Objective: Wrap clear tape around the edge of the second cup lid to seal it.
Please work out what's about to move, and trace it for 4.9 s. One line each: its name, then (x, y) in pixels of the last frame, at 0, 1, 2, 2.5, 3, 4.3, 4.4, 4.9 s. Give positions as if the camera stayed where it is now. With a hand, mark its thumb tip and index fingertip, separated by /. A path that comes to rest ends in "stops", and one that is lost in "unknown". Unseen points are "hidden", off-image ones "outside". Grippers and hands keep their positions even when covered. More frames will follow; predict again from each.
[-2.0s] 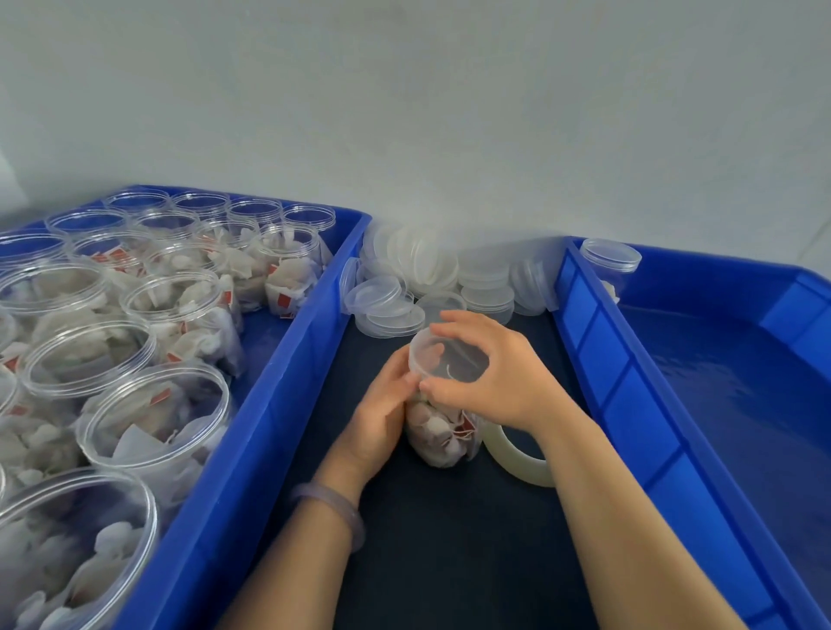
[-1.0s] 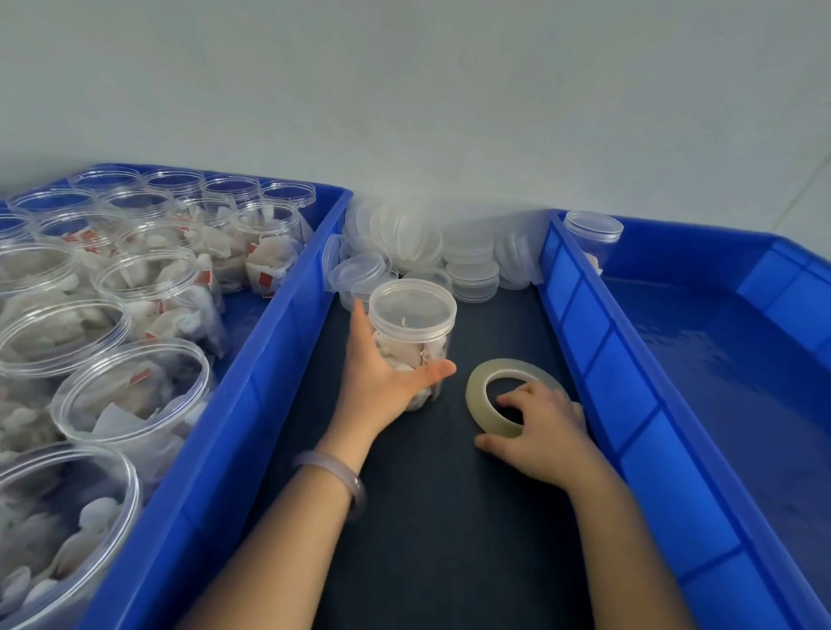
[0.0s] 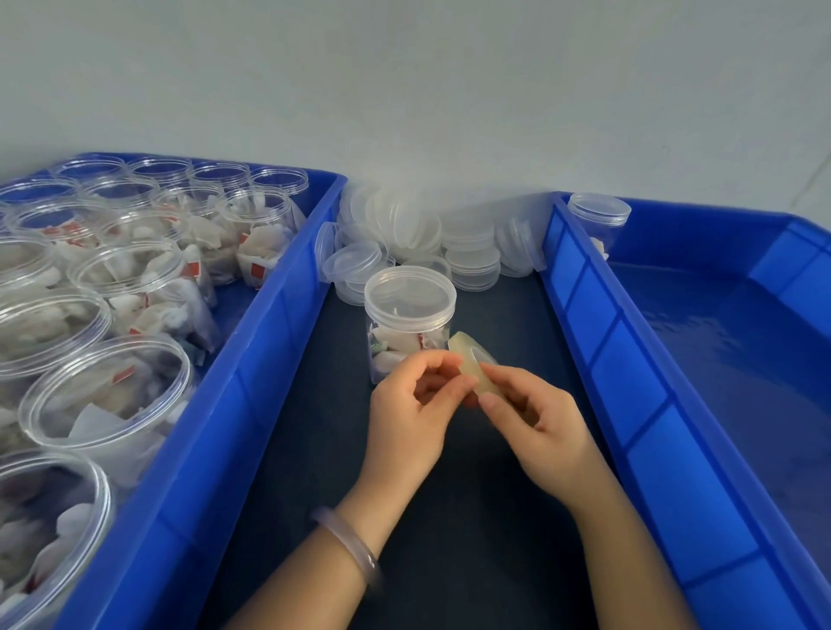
clear plastic cup of tea bags: (408, 340) (408, 340) (408, 340) (408, 340) (414, 340) (405, 392) (407, 393) (413, 400)
translucent round plastic lid: (409, 296) (409, 296) (409, 296) (409, 296) (413, 295) (414, 317) (416, 317) (433, 326)
roll of clear tape: (490, 377) (496, 386) (498, 385) (526, 329) (506, 305) (506, 348) (506, 353) (517, 365)
left hand: (467, 381)/(468, 365) (457, 389)/(460, 368) (461, 390)/(468, 378) (434, 337)/(399, 279) (446, 356)/(409, 288) (407, 335)/(400, 290) (418, 339)/(403, 290) (423, 345)/(424, 304)
right hand: (474, 397)/(468, 361) (455, 416)/(467, 387) (457, 414)/(460, 351) (477, 340)/(475, 344) (448, 324)/(451, 329) (455, 326)/(458, 315) (452, 331)/(465, 330) (471, 358)/(445, 310)

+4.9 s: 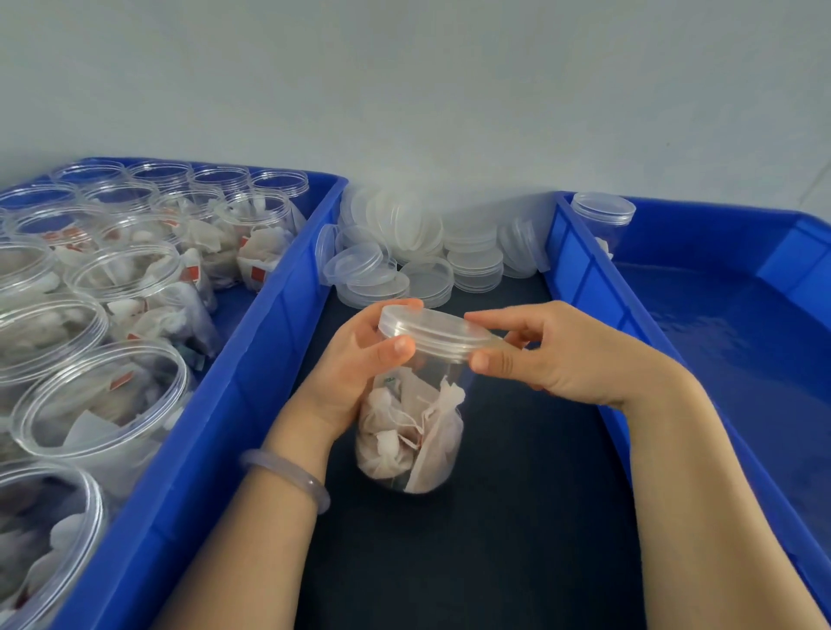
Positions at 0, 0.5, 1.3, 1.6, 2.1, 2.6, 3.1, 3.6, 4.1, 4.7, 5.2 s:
clear plastic cup of tea bags: (415, 405) (422, 394) (417, 415) (417, 375) (401, 392) (422, 414) (403, 389) (414, 412) (425, 405) (411, 424) (419, 405)
translucent round plastic lid: (435, 329) (428, 319) (435, 333) (433, 308) (405, 302) (435, 321) (407, 306) (429, 322) (430, 329) (424, 341) (422, 332)
roll of clear tape: (526, 369) (535, 382) (527, 362) (523, 354) (519, 328) (547, 362) (510, 347) (518, 364) (526, 382) (525, 373) (521, 387)
left hand: (425, 349)/(426, 306) (467, 339)/(420, 296) (432, 338)/(443, 313) (432, 336)/(403, 283) (431, 324)/(412, 301) (423, 354)/(454, 321) (432, 323)/(414, 307) (428, 346)/(456, 328) (462, 382)/(431, 310) (442, 373)/(433, 329) (465, 393)/(406, 294)
right hand: (475, 361)/(448, 312) (462, 378)/(455, 295) (490, 349)/(461, 309) (467, 342)/(445, 309) (469, 329)/(476, 309) (477, 349)/(447, 321) (479, 355)/(459, 297) (484, 346)/(453, 310) (458, 375)/(432, 319) (481, 376)/(463, 317) (457, 373)/(440, 307)

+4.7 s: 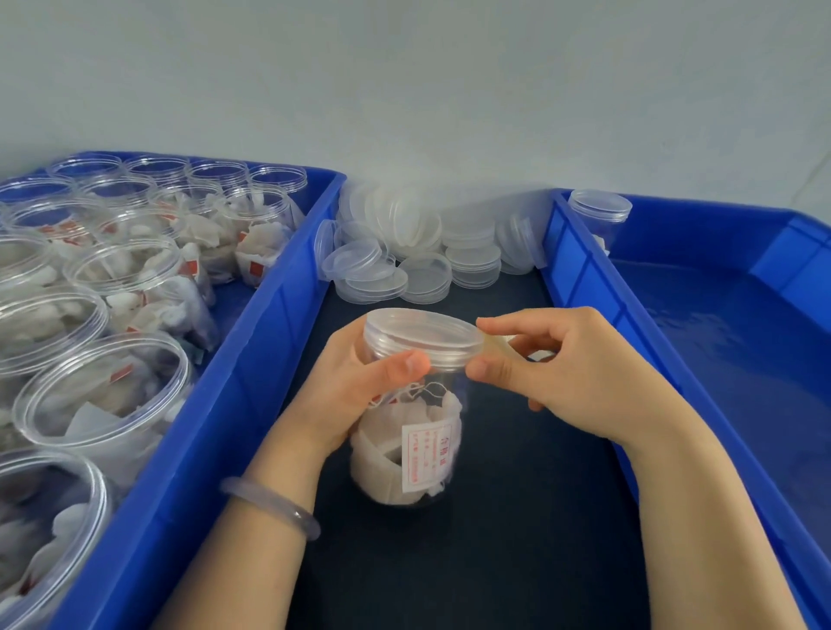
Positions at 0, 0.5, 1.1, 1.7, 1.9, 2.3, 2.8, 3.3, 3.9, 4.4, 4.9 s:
clear plastic cup of tea bags: (410, 416) (418, 397) (418, 421) (418, 375) (415, 379) (409, 390) (414, 392) (405, 395) (408, 403) (408, 394) (423, 385)
translucent round plastic lid: (423, 334) (421, 326) (427, 342) (420, 319) (418, 326) (434, 330) (444, 324) (435, 332) (440, 337) (444, 326) hidden
roll of clear tape: (523, 365) (519, 379) (514, 366) (504, 352) (509, 341) (500, 347) (499, 366) (496, 347) (494, 350) (500, 354) (507, 357)
left hand: (442, 364)/(432, 323) (463, 385)/(405, 288) (444, 388)/(420, 312) (470, 366)/(409, 268) (457, 375)/(417, 282) (469, 402)/(448, 294) (472, 375)/(469, 326) (473, 400)/(466, 312) (467, 374)/(473, 327) (469, 362)/(461, 339) (457, 328)/(467, 319)
right hand: (481, 367)/(462, 311) (456, 364)/(439, 300) (481, 363)/(469, 348) (459, 355)/(476, 335) (458, 359)/(476, 304) (449, 371)/(457, 347) (468, 361)/(446, 330) (444, 359)/(452, 311) (456, 354)/(464, 313) (456, 347)/(492, 384) (478, 356)/(504, 372)

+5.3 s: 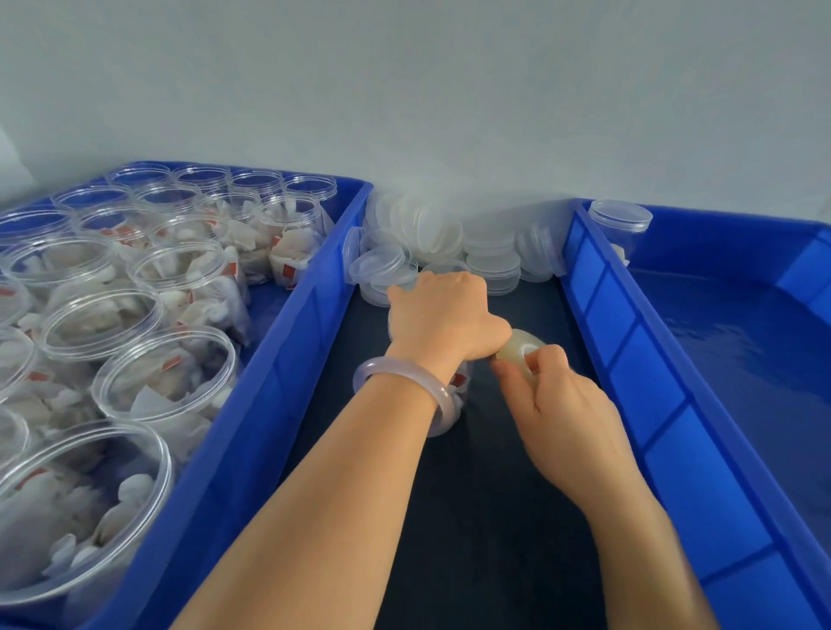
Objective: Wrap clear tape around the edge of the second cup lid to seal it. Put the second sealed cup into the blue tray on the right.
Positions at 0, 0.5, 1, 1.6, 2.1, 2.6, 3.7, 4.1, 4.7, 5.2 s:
clear plastic cup of tea bags: (452, 379) (450, 367) (441, 356) (444, 359) (446, 359) (446, 359) (440, 366) (447, 366) (627, 161) (649, 262)
translucent round plastic lid: hidden hidden (440, 310) (444, 312) (445, 314) (446, 314) (444, 320) (451, 318) (650, 82) (653, 217)
roll of clear tape: (523, 356) (528, 381) stops
left hand: (478, 328)/(481, 317) (526, 343)/(497, 296) (415, 317)/(421, 303) (420, 314)/(426, 302) (421, 318)/(426, 303) (420, 320)/(427, 302) (415, 318)/(432, 302) (417, 271)/(442, 286) (593, 25)/(618, 78) (653, 224)/(625, 232)
right hand: (497, 358)/(526, 380) (471, 380)/(495, 382) (490, 335)/(490, 302) (499, 344)/(491, 346) (452, 354)/(484, 324) (498, 359)/(490, 348) (481, 333)/(460, 310) (493, 283)/(465, 309) (695, 62)/(649, 71) (680, 229)/(669, 230)

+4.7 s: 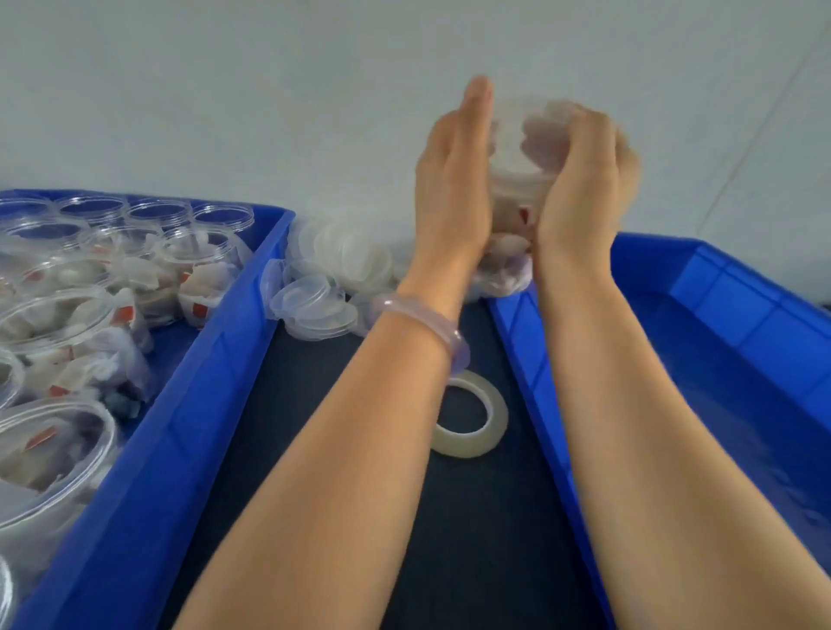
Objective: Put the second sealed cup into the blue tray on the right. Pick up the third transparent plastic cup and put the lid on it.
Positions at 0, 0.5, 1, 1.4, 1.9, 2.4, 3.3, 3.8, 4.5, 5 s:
clear plastic cup of tea bags: (514, 214) (562, 284) (554, 285) stops
translucent round plastic lid: (528, 140) (561, 243) (552, 254) (554, 263) stops
clear plastic cup of tea bags: (204, 278) (204, 278) (204, 278) (232, 287) (279, 302) (345, 322) (321, 375) (333, 398) (333, 398) (340, 423)
translucent round plastic lid: hidden hidden hidden hidden hidden hidden (419, 325) (416, 272) (344, 358) (344, 368)
left hand: (478, 81)/(507, 128) (562, 249)/(541, 255) (523, 235)/(513, 231) (249, 225)/(235, 216) (209, 188)/(212, 175) (352, 302)/(354, 297) (306, 329)/(296, 311) (295, 315)/(308, 320) (283, 391)/(282, 387) (293, 370)/(334, 378)
right hand: (570, 119)/(533, 123) (586, 253)/(576, 254) (567, 242)/(574, 244) (284, 250)/(267, 240) (219, 233)/(255, 199) (327, 385)/(369, 320) (372, 303)/(401, 304) (424, 269)/(440, 246) (302, 381)/(323, 320) (306, 392)/(318, 329)

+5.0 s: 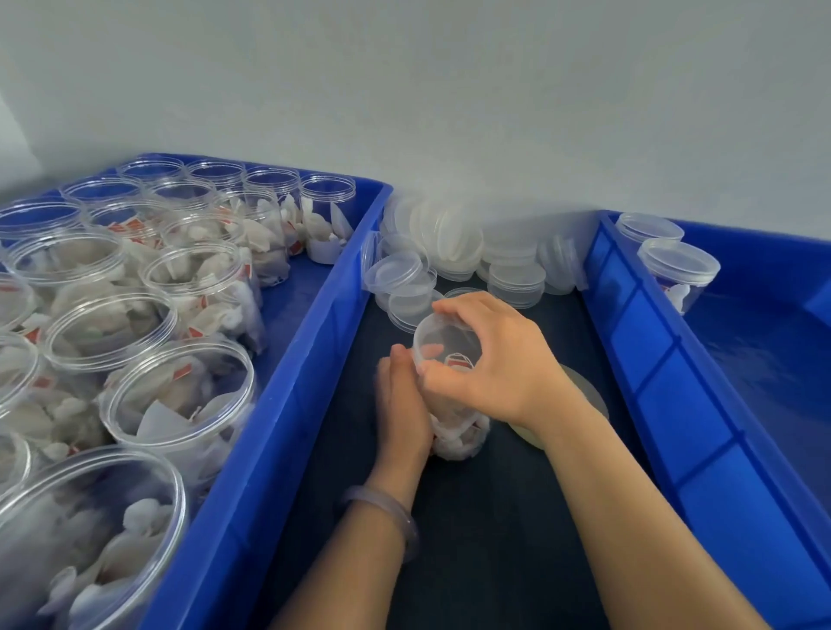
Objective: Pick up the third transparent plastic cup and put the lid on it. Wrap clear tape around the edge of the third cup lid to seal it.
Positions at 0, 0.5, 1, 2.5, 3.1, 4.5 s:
left hand: (393, 341)/(428, 354) (411, 346)/(452, 361) (422, 358)/(432, 378) (420, 368)/(432, 353) (510, 424)/(482, 378) (378, 390)/(397, 377)
right hand: (418, 363)/(426, 303) (412, 385)/(418, 313) (403, 353)/(445, 309) (410, 369)/(443, 314) (408, 373)/(458, 302) (506, 432)/(517, 396)

